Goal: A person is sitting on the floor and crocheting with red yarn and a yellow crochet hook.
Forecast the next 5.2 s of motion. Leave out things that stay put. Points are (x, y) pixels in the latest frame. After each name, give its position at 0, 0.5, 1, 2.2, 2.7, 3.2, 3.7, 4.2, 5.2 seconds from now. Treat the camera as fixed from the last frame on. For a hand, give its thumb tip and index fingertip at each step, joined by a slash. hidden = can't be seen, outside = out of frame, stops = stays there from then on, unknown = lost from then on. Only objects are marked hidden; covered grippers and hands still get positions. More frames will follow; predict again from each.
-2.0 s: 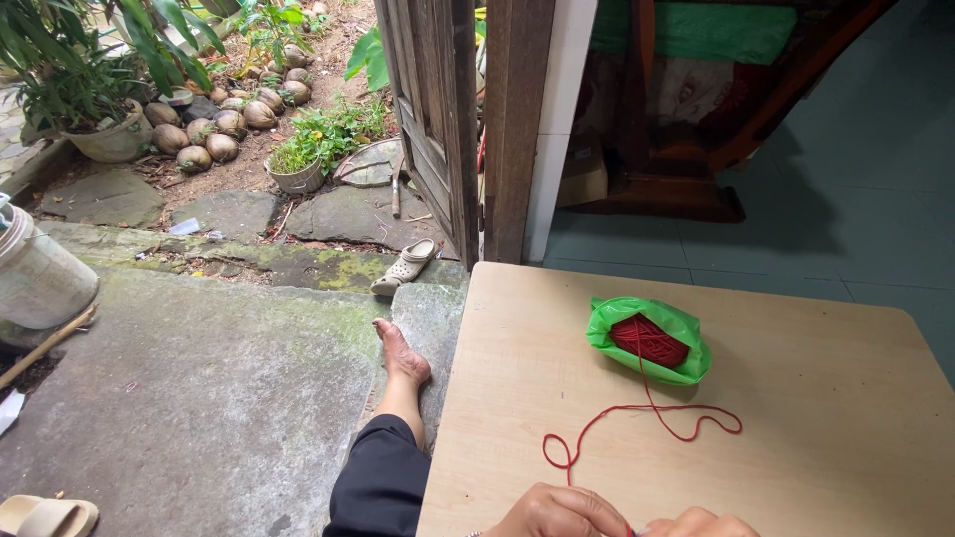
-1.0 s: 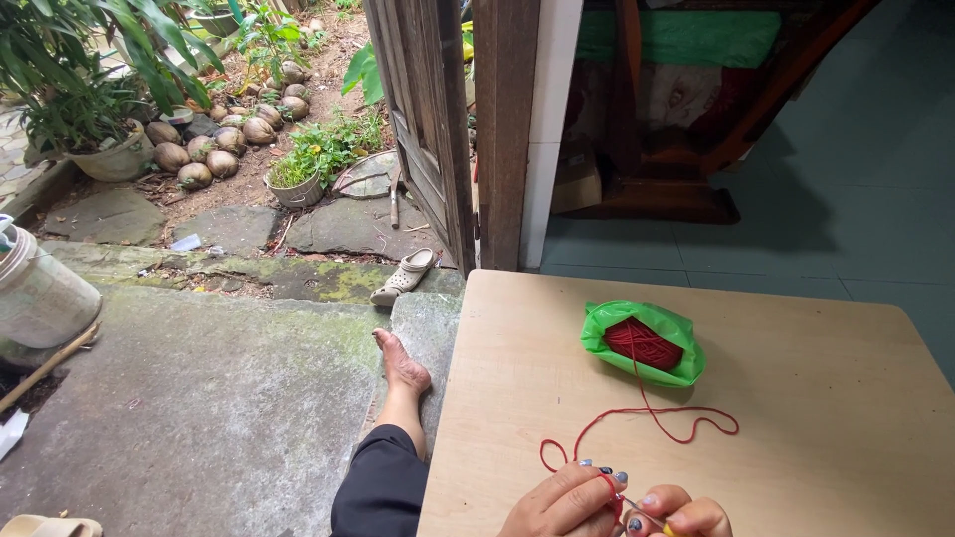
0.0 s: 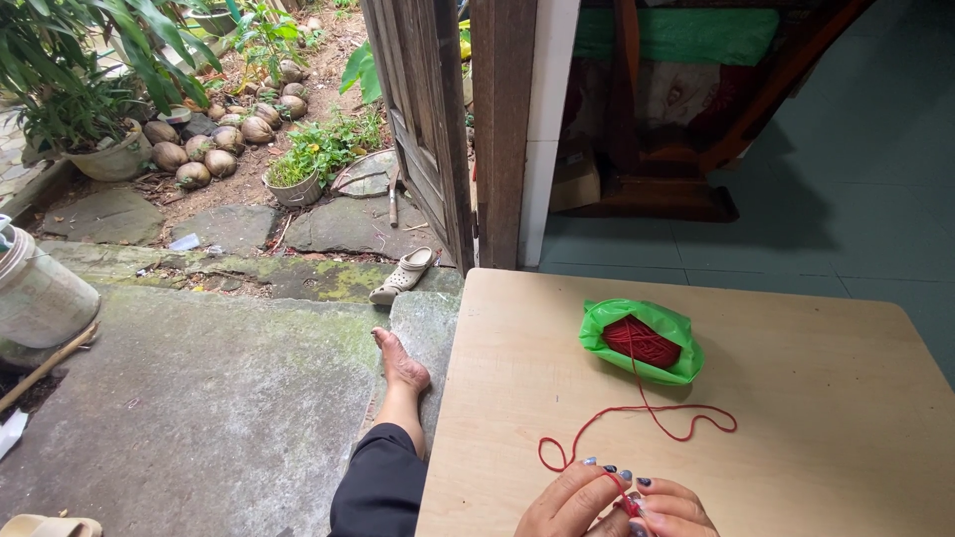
yellow crochet hook: (645, 524) (653, 523) (662, 527) (701, 525) (700, 524) (694, 525) (689, 530) (662, 529) (668, 526)
left hand: (371, 330)/(374, 334) (371, 330)/(374, 333) (371, 330)/(374, 333) (596, 504)/(603, 469) (633, 526)/(621, 504) (644, 498)/(624, 500) (642, 490)/(630, 490) (632, 517)/(634, 507) (628, 522)/(624, 509)
right hand: (652, 507)/(657, 521) (643, 510)/(652, 512) (648, 510)/(656, 509) (649, 513)/(654, 505) (648, 506)/(651, 496) (652, 503)/(655, 492) (655, 497)/(660, 493) (643, 515)/(661, 508) (655, 509)/(668, 506)

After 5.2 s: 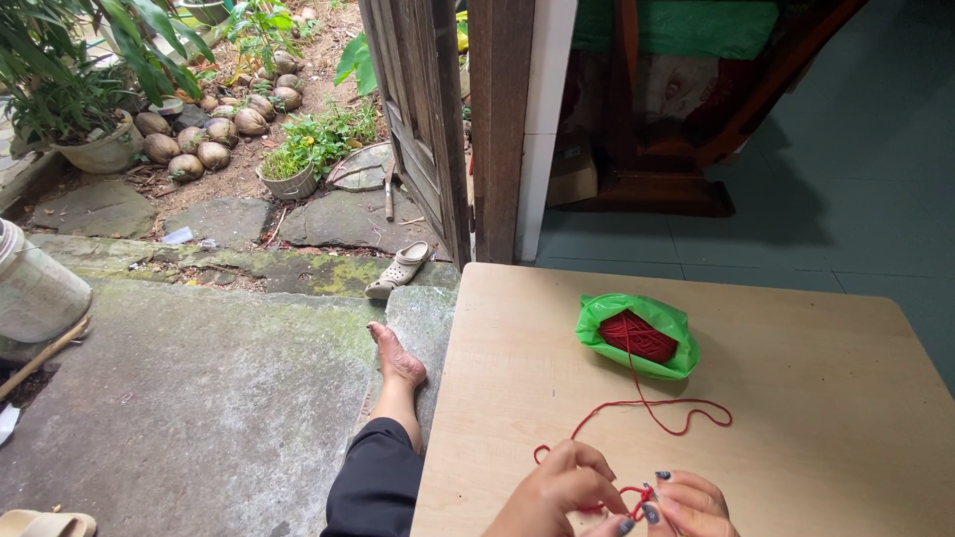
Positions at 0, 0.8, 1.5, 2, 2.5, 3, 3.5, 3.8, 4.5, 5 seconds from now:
yellow crochet hook: (667, 522) (678, 514) (752, 498) (713, 508) (704, 504) (682, 513) (689, 513) (679, 515) (672, 511) (689, 513)
red yarn strand with crochet stitches: (636, 498) (599, 489) (644, 464) (620, 473) (636, 459) (627, 474) (633, 477) (636, 462) (634, 456) (624, 470)
left hand: (628, 519)/(624, 506) (564, 500)/(614, 503) (556, 405)/(654, 417) (523, 408)/(646, 412) (596, 435)/(647, 423) (603, 450)/(627, 400) (617, 464)/(626, 413) (636, 479)/(624, 422) (633, 471)/(632, 430) (627, 475)/(625, 430)
right hand: (654, 505)/(667, 502) (613, 496)/(615, 480) (665, 474)/(670, 457) (633, 488)/(639, 467) (651, 472)/(656, 459) (644, 485)/(650, 475) (653, 480)/(661, 472) (649, 483)/(656, 476) (637, 469)/(648, 463) (635, 480)/(644, 472)

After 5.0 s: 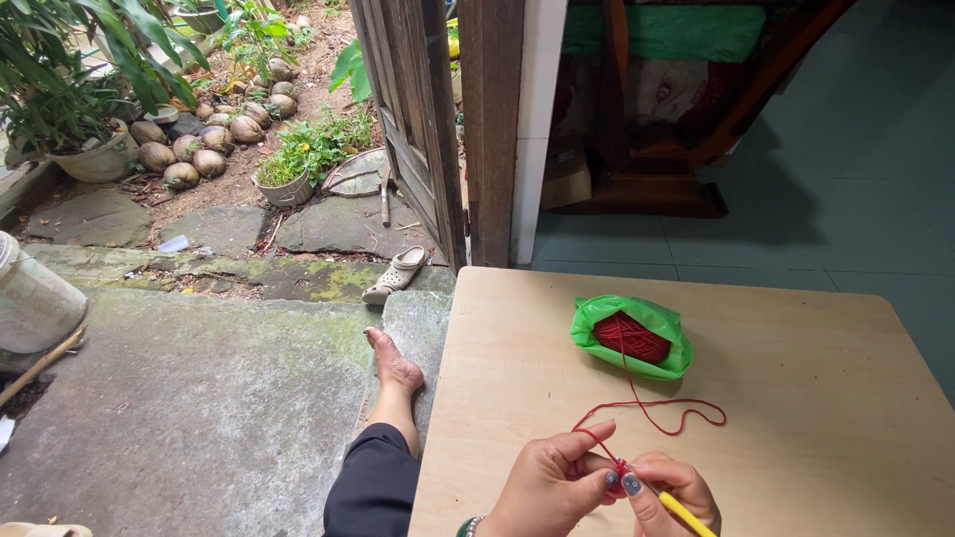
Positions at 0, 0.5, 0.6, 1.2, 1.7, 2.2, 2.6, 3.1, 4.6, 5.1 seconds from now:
yellow crochet hook: (682, 512) (657, 503) (651, 502) (618, 479) (637, 496) (630, 498) (638, 494) (650, 506) (703, 505) (614, 473)
red yarn strand with crochet stitches: (618, 470) (609, 470) (608, 469) (610, 476) (618, 479) (617, 479) (627, 484) (627, 487) (609, 474) (605, 459)
left hand: (621, 475)/(619, 431) (602, 474)/(606, 432) (603, 476)/(607, 435) (607, 489)/(604, 427) (611, 494)/(608, 431) (611, 490)/(613, 431) (616, 501)/(616, 433) (613, 508)/(625, 448) (588, 481)/(604, 433) (593, 468)/(599, 421)
right hand: (629, 480)/(638, 471) (668, 506)/(637, 480) (659, 513)/(640, 483) (625, 518)/(616, 484) (655, 521)/(638, 494) (650, 527)/(625, 498) (661, 534)/(640, 511) (685, 521)/(657, 510) (653, 492)/(622, 483) (619, 509)/(602, 475)

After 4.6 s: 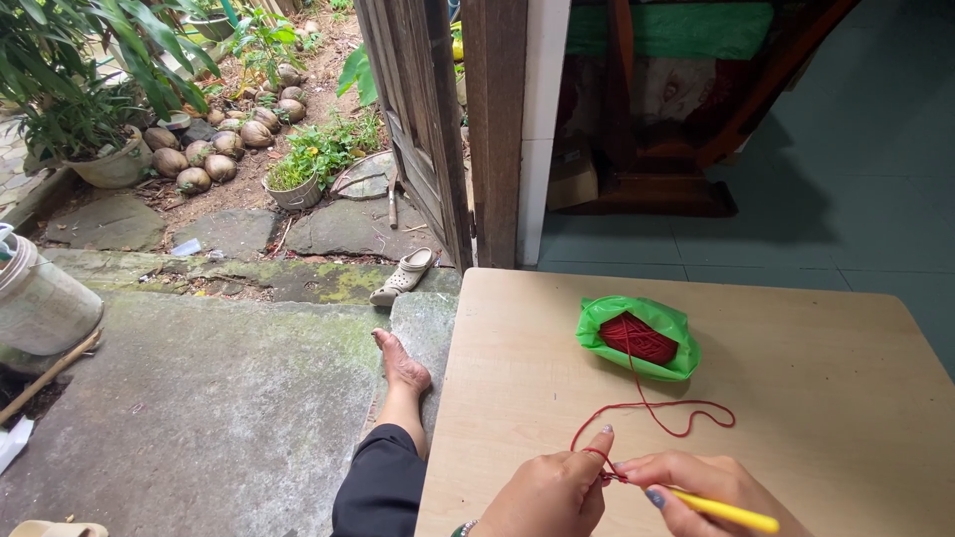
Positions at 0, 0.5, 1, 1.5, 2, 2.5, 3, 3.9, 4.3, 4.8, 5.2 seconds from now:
yellow crochet hook: (709, 507) (618, 474) (636, 495) (626, 501) (635, 501) (739, 523) (699, 504) (692, 493) (692, 502) (671, 505) (708, 510)
red yarn strand with crochet stitches: (613, 476) (609, 461) (621, 471) (609, 484) (621, 489) (627, 513) (618, 477) (614, 479) (616, 472) (620, 481) (624, 487)
left hand: (593, 482)/(608, 435) (597, 469)/(604, 423) (612, 480)/(615, 424) (605, 488)/(620, 446) (610, 502)/(623, 483) (617, 513)/(637, 500) (599, 479)/(619, 461) (614, 487)/(617, 480) (613, 484)/(619, 476) (624, 499)/(626, 495) (629, 508)/(631, 502)
right hand: (657, 494)/(626, 484) (623, 511)/(606, 476) (630, 504)/(628, 464) (638, 532)/(625, 487) outside/(638, 513) (696, 520)/(668, 512) (681, 482)/(648, 482) (672, 469)/(645, 479) (669, 478)/(634, 473) (673, 504)/(636, 477) (686, 491)/(648, 481)

